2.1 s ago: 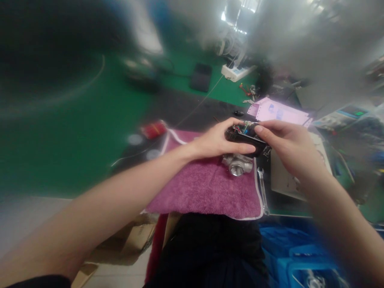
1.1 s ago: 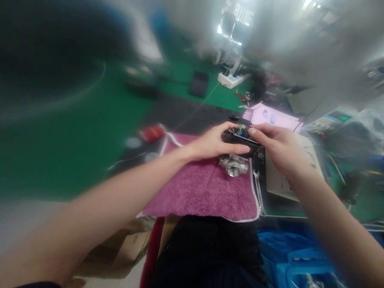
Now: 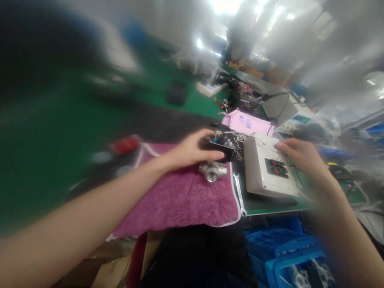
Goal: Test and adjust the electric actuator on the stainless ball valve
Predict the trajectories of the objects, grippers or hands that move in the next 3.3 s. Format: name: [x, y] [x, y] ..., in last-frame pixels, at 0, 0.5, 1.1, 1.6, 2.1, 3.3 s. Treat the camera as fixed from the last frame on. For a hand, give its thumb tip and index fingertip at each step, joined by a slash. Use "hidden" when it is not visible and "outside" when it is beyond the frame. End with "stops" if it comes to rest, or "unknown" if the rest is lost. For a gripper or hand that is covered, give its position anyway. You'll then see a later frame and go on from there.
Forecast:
right hand: [277, 146]/[278, 150] [253, 138]/[253, 139] [221, 139]/[222, 140] stops

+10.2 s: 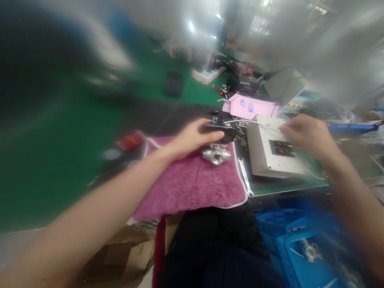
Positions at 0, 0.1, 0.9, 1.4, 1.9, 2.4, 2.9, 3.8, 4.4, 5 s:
black electric actuator on stainless ball valve: [218, 134] [219, 134] [219, 134] [223, 138] [225, 149] [213, 154] stops
left hand: [223, 135]/[219, 125] [223, 135]/[219, 126] [222, 135]/[218, 125] [221, 149]/[219, 120] [210, 143]/[219, 127] [213, 133]/[221, 130] [214, 130]/[223, 133] [214, 125]/[218, 129] [207, 186]/[181, 149] [226, 174]/[198, 141]
right hand: [284, 127]/[286, 131] [284, 128]/[286, 131] [286, 131]/[283, 131] [233, 156]/[243, 133] [230, 165]/[244, 144] [205, 176]/[227, 170] [223, 191]/[231, 185] [308, 151]/[306, 149] [305, 135]/[306, 129] [281, 127]/[281, 129]

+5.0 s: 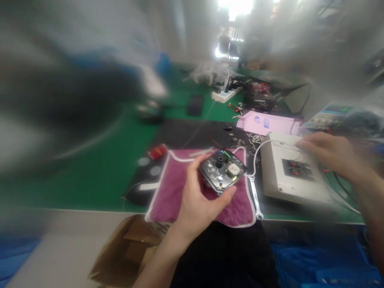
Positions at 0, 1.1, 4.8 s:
left hand: [231, 190]/[207, 156] [232, 191]/[210, 157] [216, 239]/[223, 228]
right hand: [299, 145]/[302, 146] [302, 146]/[303, 146] [317, 165]/[318, 165]

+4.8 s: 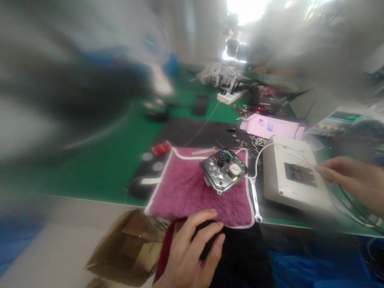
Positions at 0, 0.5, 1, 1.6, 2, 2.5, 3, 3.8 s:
thin metal pin tool: hidden hidden [258, 195] [262, 195] [259, 189] [256, 182] [253, 176] [239, 181]
left hand: [213, 238]/[221, 227] [247, 245]/[250, 226] [250, 187]/[262, 194] [251, 187]/[267, 197] [214, 196]/[207, 185] [222, 171]/[219, 158] stops

